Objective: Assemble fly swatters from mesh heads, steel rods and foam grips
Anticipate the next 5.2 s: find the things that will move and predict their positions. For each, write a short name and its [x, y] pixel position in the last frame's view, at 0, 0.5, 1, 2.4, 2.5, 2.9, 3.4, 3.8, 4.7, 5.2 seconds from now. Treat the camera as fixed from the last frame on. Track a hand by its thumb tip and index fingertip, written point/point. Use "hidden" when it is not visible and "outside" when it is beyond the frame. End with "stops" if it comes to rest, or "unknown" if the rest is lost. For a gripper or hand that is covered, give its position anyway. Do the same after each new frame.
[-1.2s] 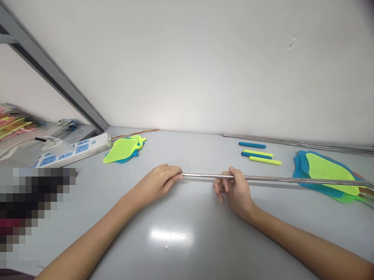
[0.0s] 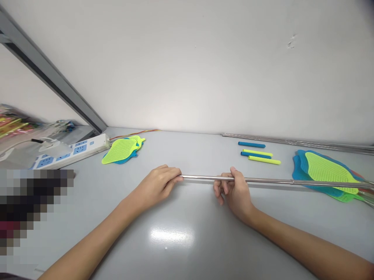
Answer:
telescopic steel rod: [264, 181] [265, 182] [266, 181] [263, 177] [261, 178] [271, 181] [252, 221] [253, 214] [261, 226] [257, 218]
left hand: [181, 178]/[177, 185] [182, 178]/[178, 186] [182, 178]/[178, 187] [183, 182]/[181, 192] [181, 180]/[179, 189] [172, 182]/[191, 177] [177, 178]/[175, 182] [178, 178]/[170, 182] [191, 192]/[180, 197] [191, 188]/[179, 192]
right hand: [230, 168]/[231, 193] [231, 168]/[231, 193] [231, 168]/[230, 193] [229, 170]/[234, 191] [228, 170]/[232, 191] [218, 170]/[223, 196] [205, 196]/[195, 225] [219, 193]/[217, 204] [216, 203]/[220, 209] [219, 196]/[217, 204]

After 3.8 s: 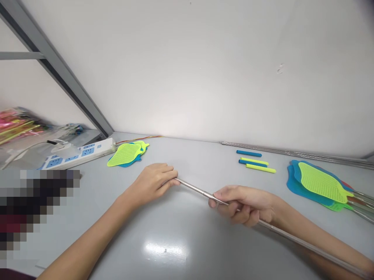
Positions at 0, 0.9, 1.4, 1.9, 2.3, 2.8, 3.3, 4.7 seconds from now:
telescopic steel rod: [248, 216] [256, 230] [253, 222] [253, 222] [246, 217] [245, 220] [244, 222] [248, 223]
left hand: [180, 182]/[173, 185] [192, 196]/[181, 200] [192, 192]/[180, 195] [183, 181]/[174, 185] [180, 178]/[170, 184] [181, 180]/[173, 185] [181, 180]/[172, 185] [182, 181]/[176, 187]
right hand: [218, 196]/[216, 206] [215, 207]/[219, 213] [218, 201]/[216, 207] [217, 197]/[214, 208] [216, 197]/[220, 206] [214, 199]/[221, 208] [214, 199]/[220, 209] [216, 200]/[228, 209]

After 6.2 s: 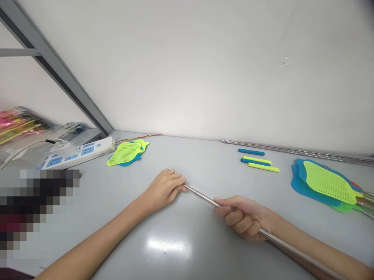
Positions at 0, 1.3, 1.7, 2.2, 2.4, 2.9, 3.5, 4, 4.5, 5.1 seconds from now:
telescopic steel rod: [252, 226] [252, 225] [247, 237] [245, 234] [244, 235] [246, 236] [239, 236] [227, 228] [227, 226] [230, 223]
left hand: [185, 185]/[178, 192] [188, 188]/[181, 194] [187, 187]/[174, 200] [188, 189]/[175, 202] [189, 191]/[175, 203] [193, 196]/[178, 207] [195, 193]/[180, 202] [182, 176]/[169, 187] [177, 169]/[162, 178] [177, 174]/[164, 181]
right hand: [218, 200]/[232, 209] [215, 200]/[230, 207] [212, 209]/[227, 220] [212, 210]/[227, 221] [212, 212]/[227, 223] [212, 214]/[228, 226] [210, 210]/[223, 224] [210, 209]/[221, 225] [211, 207]/[222, 223] [212, 205]/[224, 220]

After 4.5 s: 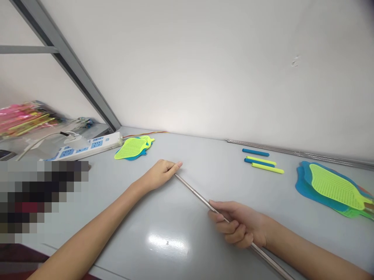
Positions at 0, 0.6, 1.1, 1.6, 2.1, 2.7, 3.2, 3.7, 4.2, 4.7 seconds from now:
telescopic steel rod: [228, 222] [231, 220] [227, 222] [225, 223] [230, 225] [227, 220] [221, 214] [224, 218] [222, 219] [225, 220]
left hand: [181, 165]/[167, 173] [181, 169]/[168, 176] [183, 176]/[169, 180] [185, 178]/[171, 183] [187, 180]/[173, 187] [184, 175]/[171, 181] [169, 161]/[158, 168] [175, 165]/[164, 171] [178, 169]/[165, 175] [181, 172]/[168, 179]
right hand: [213, 203]/[223, 218] [214, 201]/[226, 216] [215, 207]/[229, 221] [215, 211]/[229, 225] [215, 210]/[230, 223] [214, 204]/[226, 220] [214, 203]/[220, 218] [214, 203]/[228, 219] [215, 206]/[230, 223] [215, 205]/[231, 223]

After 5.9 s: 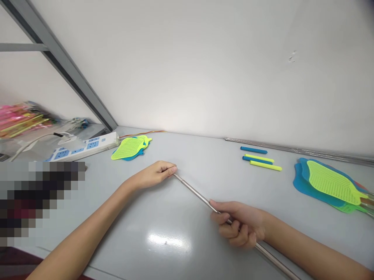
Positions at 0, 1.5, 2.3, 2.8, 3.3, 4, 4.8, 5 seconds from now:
telescopic steel rod: [227, 219] [218, 195] [218, 201] [218, 202] [217, 203] [215, 202] [214, 194] [214, 195]
left hand: [178, 169]/[167, 178] [194, 198]/[188, 206] [196, 205]/[192, 214] [196, 206]/[192, 213] [198, 205]/[193, 213] [199, 204]/[191, 211] [194, 194]/[187, 202] [195, 195]/[187, 204]
right hand: [212, 202]/[230, 218] [245, 197]/[245, 206] [241, 205]/[242, 212] [239, 206]/[240, 214] [236, 207]/[239, 215] [233, 207]/[236, 216] [233, 197]/[235, 209] [233, 199]/[236, 209]

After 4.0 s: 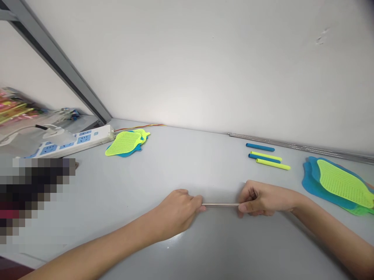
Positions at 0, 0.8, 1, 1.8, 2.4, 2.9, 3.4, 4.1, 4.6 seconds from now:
telescopic steel rod: [221, 205] [219, 196] [219, 196] [218, 191] [221, 181] [212, 173] [209, 168] [198, 194] [190, 209]
left hand: [203, 207]/[194, 213] [197, 195]/[189, 204] [199, 197]/[190, 206] [201, 188]/[194, 197] [176, 160]/[178, 163] [164, 147]/[167, 149] [163, 143]/[173, 143] [154, 148]/[146, 161] [155, 159]/[149, 170]
right hand: [241, 211]/[243, 219] [241, 201]/[242, 211] [241, 203]/[243, 212] [235, 198]/[233, 208] [237, 186]/[232, 198] [240, 182]/[233, 194] [238, 181]/[234, 194] [223, 206]/[231, 222] [213, 223]/[223, 245]

